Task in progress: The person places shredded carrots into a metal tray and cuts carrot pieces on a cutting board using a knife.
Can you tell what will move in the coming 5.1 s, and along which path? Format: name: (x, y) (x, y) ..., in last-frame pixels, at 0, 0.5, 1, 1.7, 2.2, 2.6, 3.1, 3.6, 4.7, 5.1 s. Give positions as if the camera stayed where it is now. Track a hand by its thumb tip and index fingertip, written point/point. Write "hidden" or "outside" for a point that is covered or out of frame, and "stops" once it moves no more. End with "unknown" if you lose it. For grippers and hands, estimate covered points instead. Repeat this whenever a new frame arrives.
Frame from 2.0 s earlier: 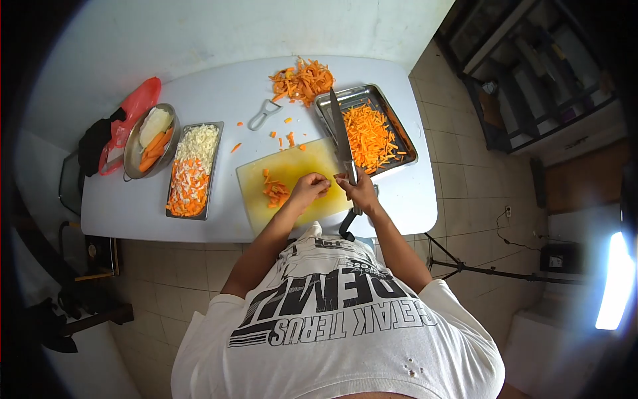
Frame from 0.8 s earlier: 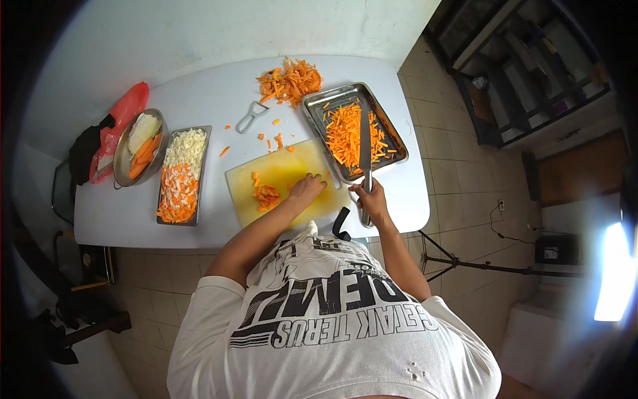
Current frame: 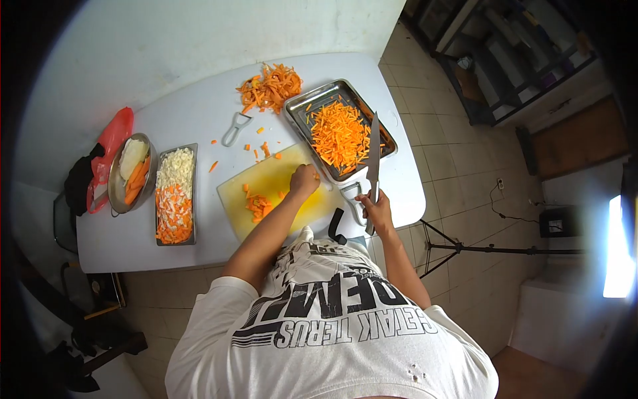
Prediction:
large kitchen knife: (374, 170) (378, 174) (382, 174) (378, 174) (381, 171) (381, 174) (372, 172) (341, 189) (343, 190) (333, 195)
small carrot piece: hidden hidden hidden hidden hidden hidden hidden (280, 196) (309, 177) (310, 178)
left hand: (319, 178)/(315, 174) (318, 161)/(316, 159) (325, 172)/(324, 168) (320, 170)/(319, 169) (318, 164)/(317, 162) (319, 166)/(320, 165) (310, 143)/(308, 137) (280, 197)/(279, 193) (302, 178)/(303, 181) (310, 181)/(311, 186)
right hand: (362, 195)/(367, 197) (366, 200)/(371, 201) (369, 197)/(375, 199) (367, 199)/(372, 202) (369, 195)/(373, 198) (370, 198)/(374, 200) (360, 199)/(367, 202) (338, 222)/(345, 221) (345, 217)/(351, 221) (342, 215)/(349, 222)

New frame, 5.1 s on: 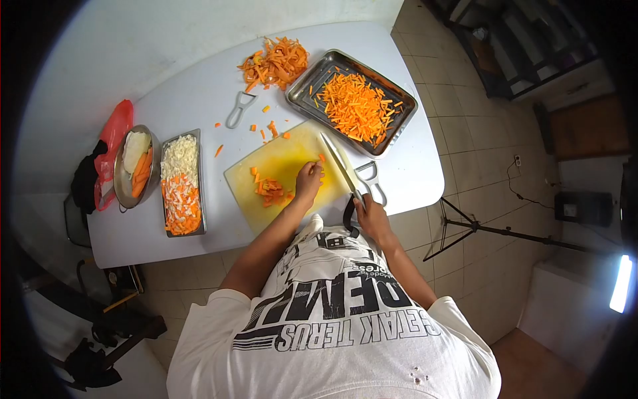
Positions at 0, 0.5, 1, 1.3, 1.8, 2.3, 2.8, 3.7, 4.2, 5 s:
large kitchen knife: (347, 178) (341, 177) (341, 177) (341, 177) (343, 177) (345, 174) (346, 170) (386, 167) (372, 163) (344, 185)
small carrot piece: hidden hidden hidden hidden hidden hidden hidden hidden (288, 137) (323, 166)
left hand: (322, 163)/(323, 167) (304, 159)/(307, 164) (271, 157)/(277, 159) (284, 158)/(281, 155) (310, 156)/(319, 153) (311, 146)/(316, 141) (320, 146)/(322, 142) (328, 129)/(330, 125) (291, 141)/(290, 135) (323, 171)/(319, 164)
right hand: (356, 200)/(364, 206) (355, 201)/(364, 203) (356, 200)/(365, 201) (358, 199)/(367, 199) (360, 198)/(368, 196) (362, 194)/(369, 192) (362, 199)/(370, 200) (387, 198)/(388, 206) (375, 194)/(378, 202) (359, 212)/(367, 214)

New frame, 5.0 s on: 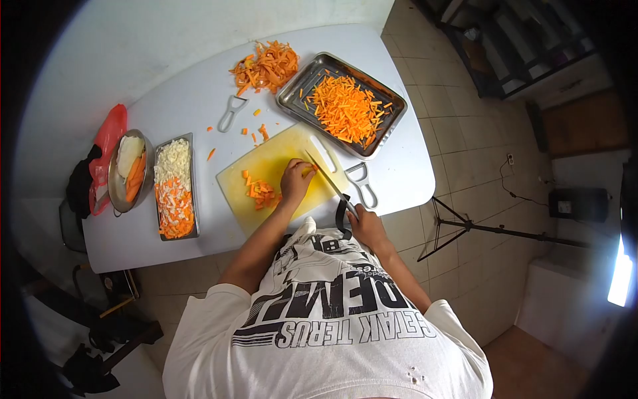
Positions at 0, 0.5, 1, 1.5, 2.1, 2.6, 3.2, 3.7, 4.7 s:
large kitchen knife: (334, 187) (333, 187) (333, 188) (345, 179) (364, 177) (372, 178) (365, 180) (339, 179) (337, 183)
small carrot piece: (313, 168) (312, 168) (315, 166) (319, 163) (319, 163) (333, 164) hidden hidden hidden
carrot slice: hidden hidden hidden hidden hidden hidden hidden (264, 191) (304, 170)
left hand: (314, 173)/(310, 166) (313, 172)/(309, 165) (306, 165)/(312, 163) (304, 162)/(301, 148) (325, 153)/(321, 148) (330, 166)/(328, 162) (267, 134)/(270, 128) (270, 199)/(265, 191) (300, 167)/(299, 168)
right hand: (349, 213)/(358, 215) (348, 212)/(356, 214) (347, 213)/(355, 212) (360, 209)/(367, 210) (371, 207)/(377, 212) (377, 207)/(382, 214) (371, 209)/(376, 215) (349, 202)/(357, 206) (353, 210)/(362, 213)

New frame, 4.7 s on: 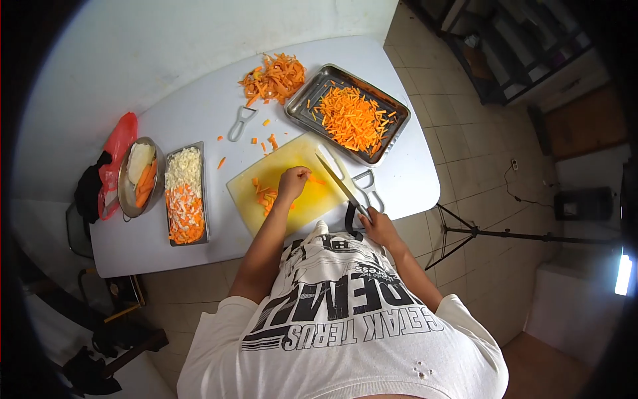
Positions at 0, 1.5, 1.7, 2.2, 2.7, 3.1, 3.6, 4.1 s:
large kitchen knife: (345, 190) (330, 199) (330, 198) (341, 190) (364, 188) stops
carrot slice: (312, 178) (307, 178) (307, 178) (302, 176) (324, 144) hidden hidden hidden
left hand: (308, 175)/(307, 175) (303, 174)/(303, 180) (303, 173)/(303, 179) (301, 180)/(303, 171) (314, 151)/(313, 148) (308, 176)/(311, 173) (321, 184)/(323, 177) (313, 123)/(309, 109)
right hand: (360, 216)/(369, 219) (346, 221)/(355, 218) (346, 219)/(354, 216) (357, 217)/(365, 218) (374, 217)/(380, 222) stops

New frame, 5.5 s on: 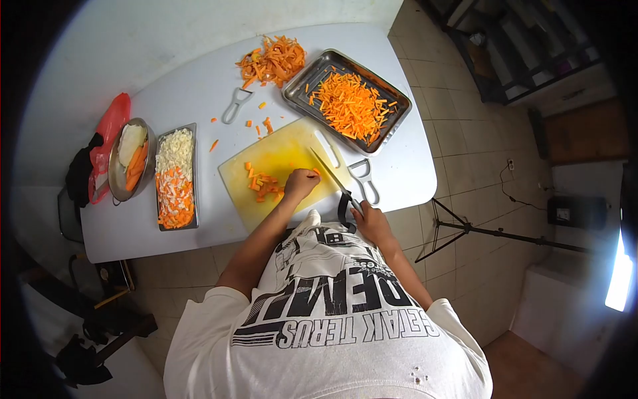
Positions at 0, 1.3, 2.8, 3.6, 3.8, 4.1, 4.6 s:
large kitchen knife: (339, 184) (336, 190) (347, 176) (382, 170) (383, 154) (394, 133) (378, 150)
small carrot piece: (316, 173) (313, 168) (314, 165) (327, 146) (337, 120) hidden hidden
left hand: (320, 177)/(316, 177) (311, 158)/(310, 169) (312, 169)/(313, 160) (333, 150)/(329, 151) (345, 119)/(340, 121) (346, 101)/(341, 101) (266, 188)/(263, 182)
right hand: (353, 210)/(362, 212) (351, 214)/(359, 214) (359, 209)/(368, 211) (386, 203)/(393, 209) (390, 190)/(396, 195) (407, 166)/(412, 170) (398, 178)/(402, 181)

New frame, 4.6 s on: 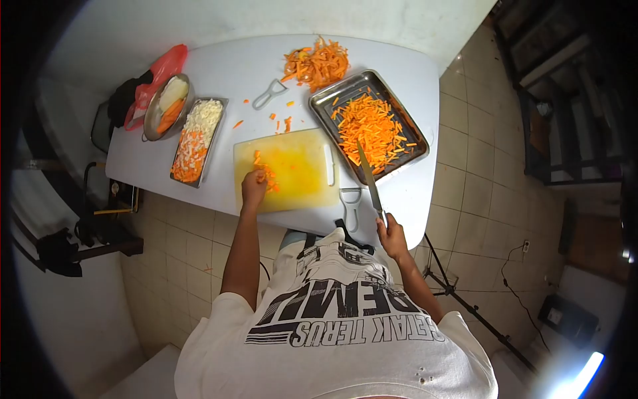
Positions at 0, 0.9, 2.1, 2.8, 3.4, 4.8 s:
large kitchen knife: (372, 186) (327, 204) (327, 202) (320, 203) (316, 202) (315, 205)
left hand: (265, 180)/(264, 173) (304, 186)/(300, 178) (306, 180)/(306, 173) (307, 181)/(305, 176) (307, 180)/(304, 174) (303, 163)/(300, 174)
right hand: (378, 219)/(383, 223) (326, 238)/(334, 243) (330, 228)/(337, 236) (323, 230)/(332, 236) (321, 230)/(331, 233) (318, 230)/(328, 232)

